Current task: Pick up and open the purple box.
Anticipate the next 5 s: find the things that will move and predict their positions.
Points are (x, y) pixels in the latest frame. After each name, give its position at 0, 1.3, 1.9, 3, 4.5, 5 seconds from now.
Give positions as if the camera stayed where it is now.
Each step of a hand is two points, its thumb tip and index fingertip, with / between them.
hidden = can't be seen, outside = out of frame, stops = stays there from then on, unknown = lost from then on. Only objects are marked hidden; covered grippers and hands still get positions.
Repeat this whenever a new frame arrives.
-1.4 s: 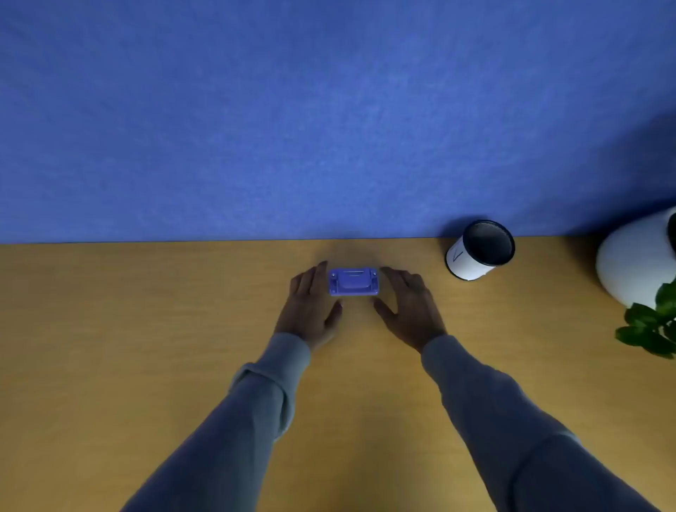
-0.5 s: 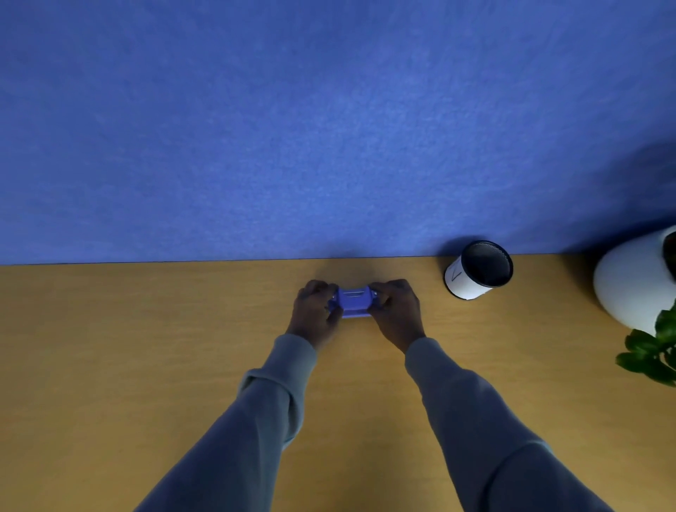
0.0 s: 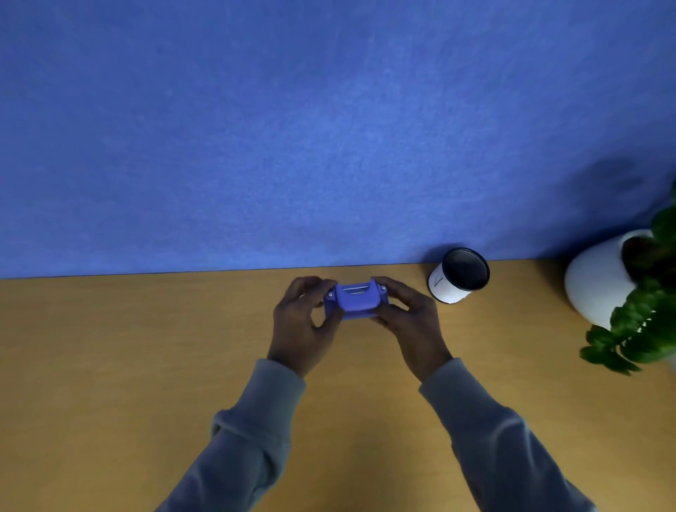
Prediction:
purple hole punch body (box top): (357, 300) (383, 368) (381, 376) (391, 384) (370, 356) (375, 355)
left hand: (336, 305)/(335, 281) (379, 361)/(381, 361) (376, 370)/(382, 365) (389, 371)/(392, 370) (362, 347)/(373, 345) (365, 345)/(376, 348)
right hand: (367, 303)/(370, 281) (387, 346)/(373, 316) (392, 328)/(380, 338) (368, 331)/(373, 338) (402, 388)/(380, 370) (395, 391)/(378, 377)

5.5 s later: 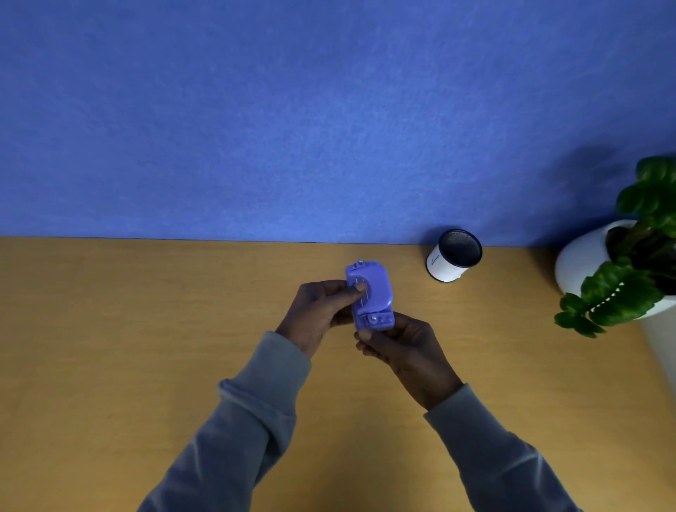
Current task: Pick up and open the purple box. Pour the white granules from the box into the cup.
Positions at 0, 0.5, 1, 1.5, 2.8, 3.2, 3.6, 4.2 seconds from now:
purple hole punch body (box top): (371, 296) (367, 300) (368, 300) (377, 311) (376, 302) (379, 299) (376, 304) (317, 293)
left hand: (363, 282)/(370, 295) (363, 285)/(365, 302) (361, 289)/(367, 299) (370, 301)/(374, 309) (402, 303)/(383, 319) (402, 299)/(380, 319) (400, 298)/(377, 326) (333, 286)/(316, 300)
right hand: (361, 335)/(359, 323) (356, 343)/(353, 336) (388, 301)/(366, 289) (384, 289)/(357, 279) (383, 294)/(363, 284) (381, 294)/(362, 281) (383, 290)/(361, 282) (403, 285)/(381, 274)

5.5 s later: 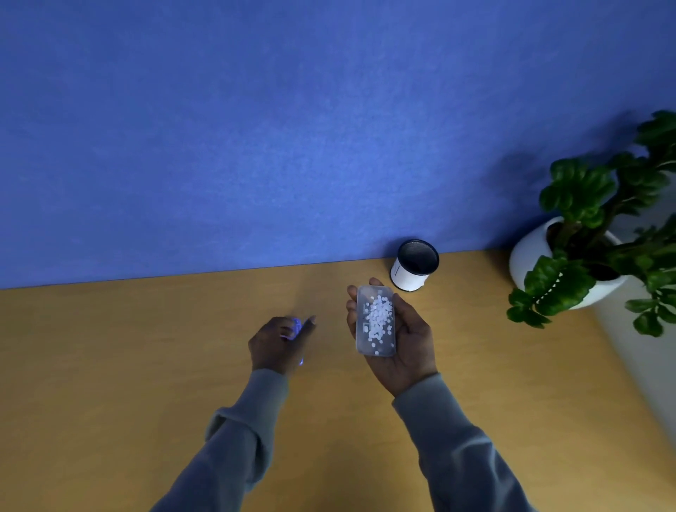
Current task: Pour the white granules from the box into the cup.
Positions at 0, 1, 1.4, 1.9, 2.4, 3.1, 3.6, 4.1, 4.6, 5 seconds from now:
translucent plastic tray: (376, 321) (404, 308) (407, 301) (427, 269) (439, 256) hidden hidden hidden hidden (428, 249)
left hand: (314, 318)/(301, 330) (375, 285)/(377, 293) (380, 281)/(383, 289) (374, 249)/(374, 251) (370, 294)/(356, 278) (367, 299)/(353, 279) stops
right hand: (386, 296)/(368, 285) (438, 286)/(416, 281) (441, 286)/(417, 275) (455, 259)/(437, 248) (461, 245)/(452, 238) (435, 232)/(429, 239) (420, 240)/(419, 239) (415, 236)/(412, 240) (419, 235)/(416, 237) (446, 231)/(442, 234)

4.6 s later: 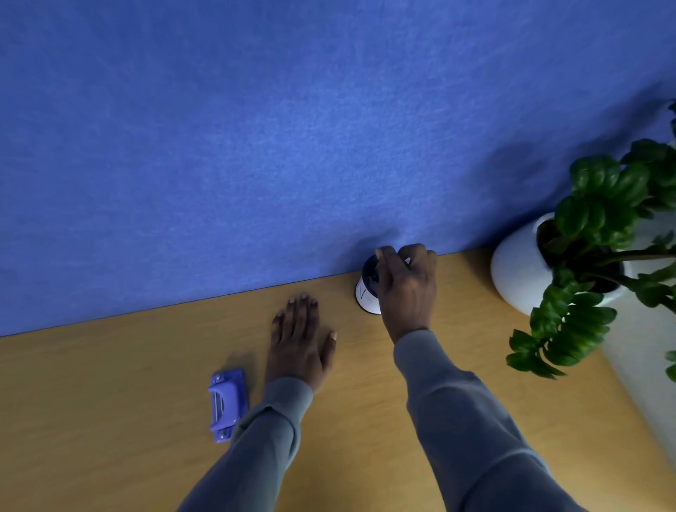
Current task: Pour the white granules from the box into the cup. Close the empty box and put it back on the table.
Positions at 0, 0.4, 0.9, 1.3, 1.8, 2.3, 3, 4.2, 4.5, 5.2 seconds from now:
purple hole punch body (box top): (228, 403) (228, 403) (228, 403) (228, 403) (228, 403) (228, 403) (226, 407) (232, 394) (233, 396) (250, 381)
translucent plastic tray: hidden (401, 270) (403, 286) (327, 365) (313, 366) (309, 390) (310, 389) (309, 393) (313, 400) (321, 395)
left hand: (329, 334)/(309, 305) (329, 334)/(309, 306) (324, 324)/(307, 306) (312, 329)/(317, 358) (297, 358)/(301, 375) (295, 391)/(301, 409) (219, 396)/(214, 397) (241, 397)/(222, 399) (247, 394)/(225, 398) (262, 382)/(237, 395)
right hand: (388, 253)/(384, 254) (423, 247)/(417, 249) (434, 266)/(419, 268) (352, 323)/(337, 330) (348, 322)/(309, 319) (336, 326)/(274, 326) (322, 341)/(271, 350) (322, 345)/(273, 352) (326, 351)/(275, 359) (334, 351)/(289, 354)

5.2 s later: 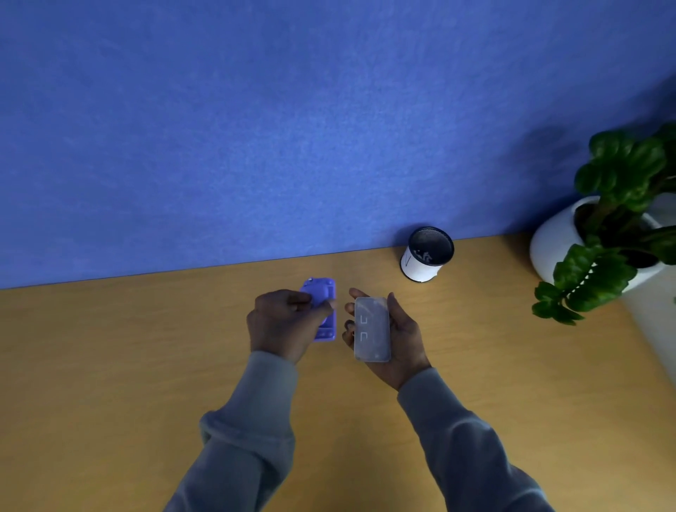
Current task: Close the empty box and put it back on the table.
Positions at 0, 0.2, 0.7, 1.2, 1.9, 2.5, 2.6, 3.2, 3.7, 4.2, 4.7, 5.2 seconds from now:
purple hole punch body (box top): (320, 308) (351, 308) (370, 328) (366, 327) (379, 310) (357, 314) (358, 314) (355, 314) (347, 315) (352, 326) (340, 322) (320, 288)
left hand: (333, 300)/(317, 304) (366, 298)/(344, 298) (390, 318)/(373, 324) (390, 319)/(370, 319) (361, 328)/(368, 325) (321, 305)/(325, 303) (320, 312)/(327, 304) (327, 322)/(331, 308) (318, 324)/(323, 309) (321, 326)/(329, 320) (317, 326)/(322, 311) (302, 298)/(299, 290)
right hand: (384, 294)/(348, 296) (382, 293)/(341, 298) (382, 294)/(349, 293) (379, 295)/(346, 296) (401, 285)/(374, 273) (390, 298)/(367, 288) (390, 299)/(369, 288) (388, 301)/(369, 293) (375, 319)/(363, 303) (373, 306)/(365, 312) (368, 330)/(356, 308) (343, 294)/(341, 286)

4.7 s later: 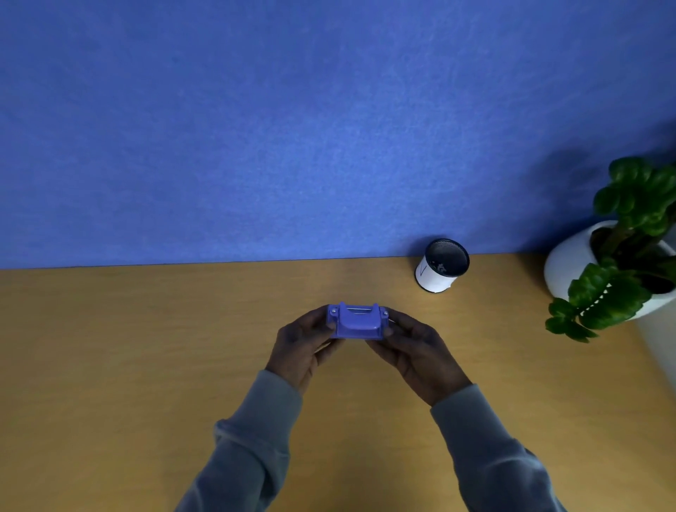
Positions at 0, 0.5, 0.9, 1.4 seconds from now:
purple hole punch body (box top): (357, 321) (340, 288) (337, 292) (337, 293)
left hand: (335, 324)/(340, 310) (320, 296)/(317, 289) (324, 300)/(323, 293) (315, 298)/(321, 296)
right hand: (383, 331)/(373, 310) (360, 296)/(358, 288) (355, 298)/(354, 291) (359, 297)/(353, 299)

